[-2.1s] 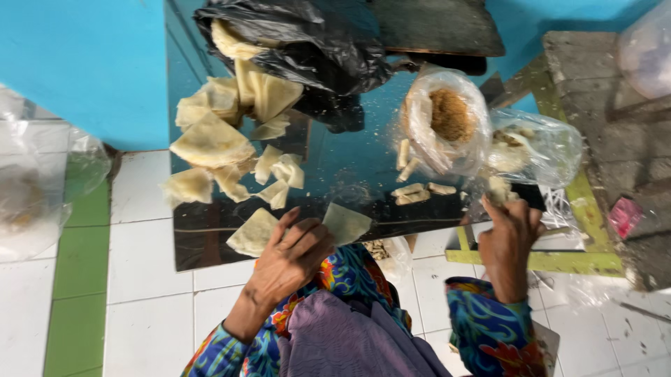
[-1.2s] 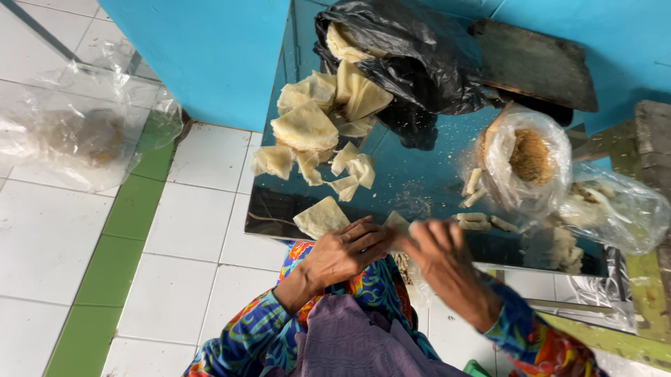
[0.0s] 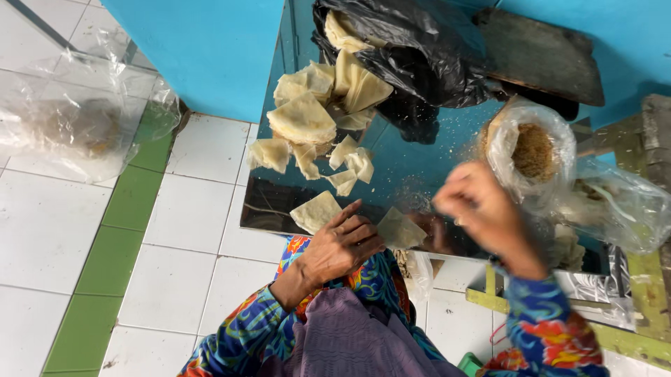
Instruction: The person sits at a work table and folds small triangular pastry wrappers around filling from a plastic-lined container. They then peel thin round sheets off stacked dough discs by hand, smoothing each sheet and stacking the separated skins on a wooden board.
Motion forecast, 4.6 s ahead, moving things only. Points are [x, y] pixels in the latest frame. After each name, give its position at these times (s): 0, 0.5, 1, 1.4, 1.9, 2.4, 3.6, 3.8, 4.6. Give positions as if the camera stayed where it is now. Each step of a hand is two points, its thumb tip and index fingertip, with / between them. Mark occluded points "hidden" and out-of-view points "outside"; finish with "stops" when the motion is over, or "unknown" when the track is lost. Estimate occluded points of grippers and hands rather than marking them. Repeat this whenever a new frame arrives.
thin translucent pastry wrapper: [399, 229] [394, 227] [396, 227] [393, 225] [391, 222] [394, 224] [386, 208] [447, 197] [477, 193]
pale triangular pastry sheets: [316, 213] [316, 213] [316, 213] [316, 213] [316, 213] [316, 213] [325, 215] [329, 215] [382, 216]
left hand: [376, 249]/[381, 240] [380, 244]/[380, 237] [375, 256]/[390, 238] [383, 256]/[395, 240] [384, 251]/[389, 234] [387, 233]/[384, 226] [316, 216]/[306, 201] [316, 205]/[311, 200] [376, 214]/[375, 196]
right hand: [447, 202]/[447, 197] [412, 249]/[413, 230] [416, 253]/[407, 243] [405, 259]/[410, 229] [409, 240]/[404, 205] [402, 231]/[403, 182] [396, 216]/[398, 177] [454, 202]/[475, 169] [398, 227]/[411, 188]

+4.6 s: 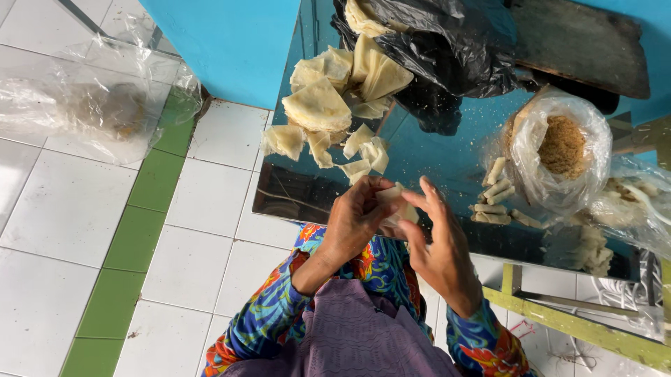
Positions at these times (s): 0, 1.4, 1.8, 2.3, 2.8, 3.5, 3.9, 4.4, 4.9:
pale triangular pastry sheets: [395, 207] [336, 189] stops
left hand: [390, 206]/[390, 187] [395, 244]/[399, 230] [389, 229]/[399, 219] [385, 230]/[392, 218] [392, 224]/[387, 219] [402, 225]/[401, 218] [396, 244]/[414, 230] [404, 225]/[411, 209] [403, 225]/[405, 212]
right hand: [412, 220]/[428, 180] [442, 216]/[426, 183] [562, 181]/[548, 163] [543, 147]/[549, 126] [409, 220]/[409, 205] [443, 228]/[445, 192] [437, 228]/[443, 195] [418, 220]/[413, 177] [421, 215]/[425, 179]

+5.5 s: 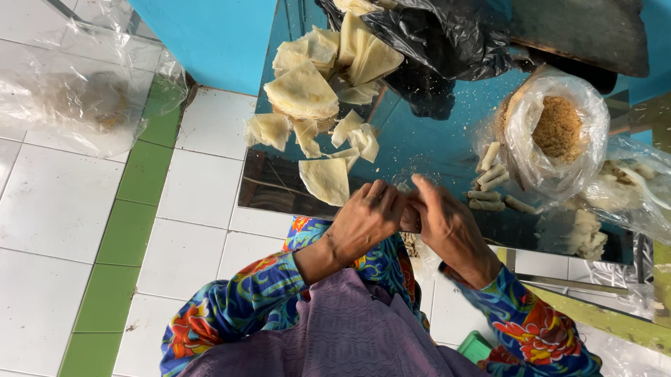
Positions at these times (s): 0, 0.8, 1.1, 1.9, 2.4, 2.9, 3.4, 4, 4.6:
pale triangular pastry sheets: [325, 180] [332, 182] [342, 180] [401, 198] [347, 175] [336, 169] stops
thin translucent pastry wrapper: [406, 193] [399, 180] [473, 174] [459, 164] [459, 164] [458, 167] hidden hidden hidden
thin translucent pastry wrapper: hidden hidden hidden hidden [502, 190] [416, 210] stops
left hand: [388, 213]/[392, 196] [316, 176]/[310, 160] [332, 173]/[328, 164] [393, 189]/[397, 168] [334, 163]/[337, 155] [447, 169]/[462, 155] [481, 196]/[501, 175] [393, 231]/[397, 215] [387, 238]/[402, 220]
right hand: [416, 204]/[419, 175] [409, 187]/[412, 150] [481, 187]/[496, 146] [408, 194]/[438, 152] [515, 187]/[553, 165] [537, 248]/[539, 224] [546, 280]/[550, 244] [464, 219]/[442, 204] [437, 209]/[406, 184]

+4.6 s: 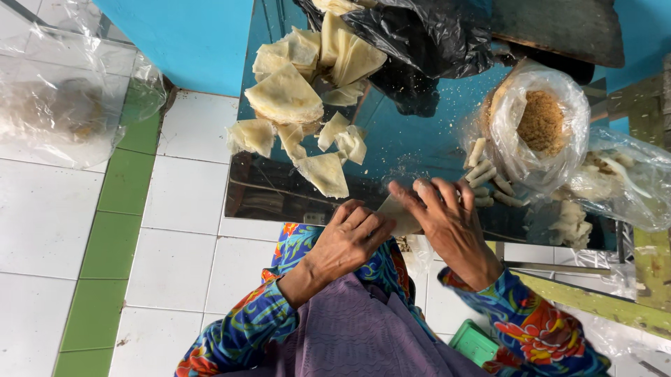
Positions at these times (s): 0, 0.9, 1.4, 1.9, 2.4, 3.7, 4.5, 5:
right hand: [426, 206]/[395, 183] [520, 126]/[523, 110] [524, 136]/[536, 118] [411, 234]/[407, 213] [426, 231]/[415, 220] [412, 225]/[451, 181] [414, 236]/[411, 212] [417, 220]/[411, 184]

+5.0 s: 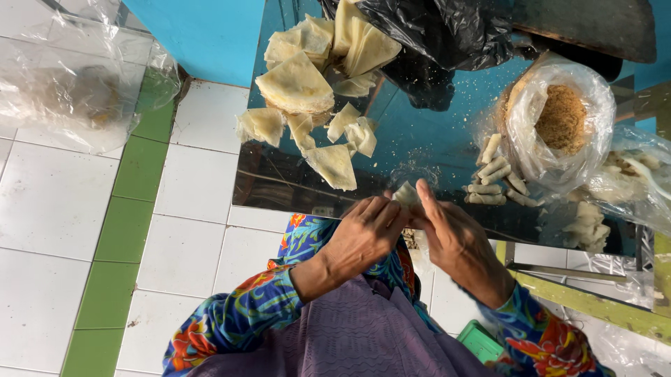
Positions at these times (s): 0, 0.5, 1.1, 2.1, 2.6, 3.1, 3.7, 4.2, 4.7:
pale triangular pastry sheets: [332, 165] [332, 165] [332, 165] [349, 163] [362, 164] stops
thin translucent pastry wrapper: [407, 198] [406, 196] [408, 192] [491, 174] hidden hidden hidden hidden hidden
bunch of small pastry rolls: [492, 176] [492, 176] [492, 176] [492, 176] [474, 180] [480, 179] [510, 178] [546, 218] [504, 301]
left hand: [394, 227]/[403, 207] [404, 211]/[397, 197] [402, 214]/[394, 202] [344, 179]/[343, 169] [465, 157]/[487, 141] [460, 127]/[457, 117] [474, 162]/[488, 157] [501, 208]/[516, 199] [430, 255]/[436, 246]
right hand: [426, 217]/[421, 179] [423, 202]/[423, 148] [422, 206]/[425, 157] [500, 184]/[519, 149] [452, 197]/[487, 155] [455, 181]/[473, 163] [528, 157]/[525, 150] [588, 231]/[571, 205] [528, 293]/[513, 277]

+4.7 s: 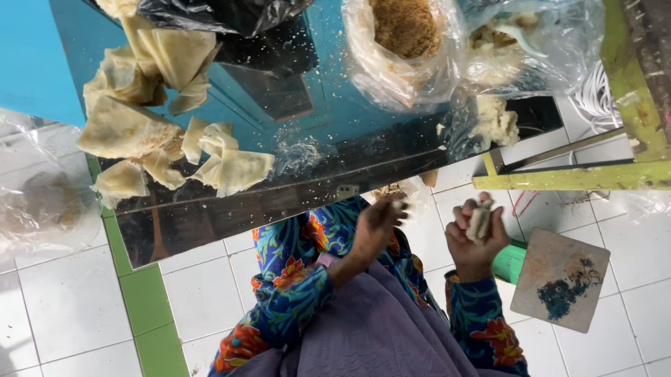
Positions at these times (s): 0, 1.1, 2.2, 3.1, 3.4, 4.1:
pale triangular pastry sheets: [237, 171] [263, 159] [321, 180] [329, 178] stops
left hand: [400, 205]/[406, 192] [258, 165]/[251, 158] [315, 212]/[310, 190] [323, 210]/[320, 195] [321, 207]/[321, 194] [304, 212]/[314, 187]
right hand: [506, 199]/[485, 190] [307, 178]/[297, 156] [511, 159]/[494, 122] [363, 160]/[335, 149] [342, 172]/[325, 164] [447, 45]/[420, 26]

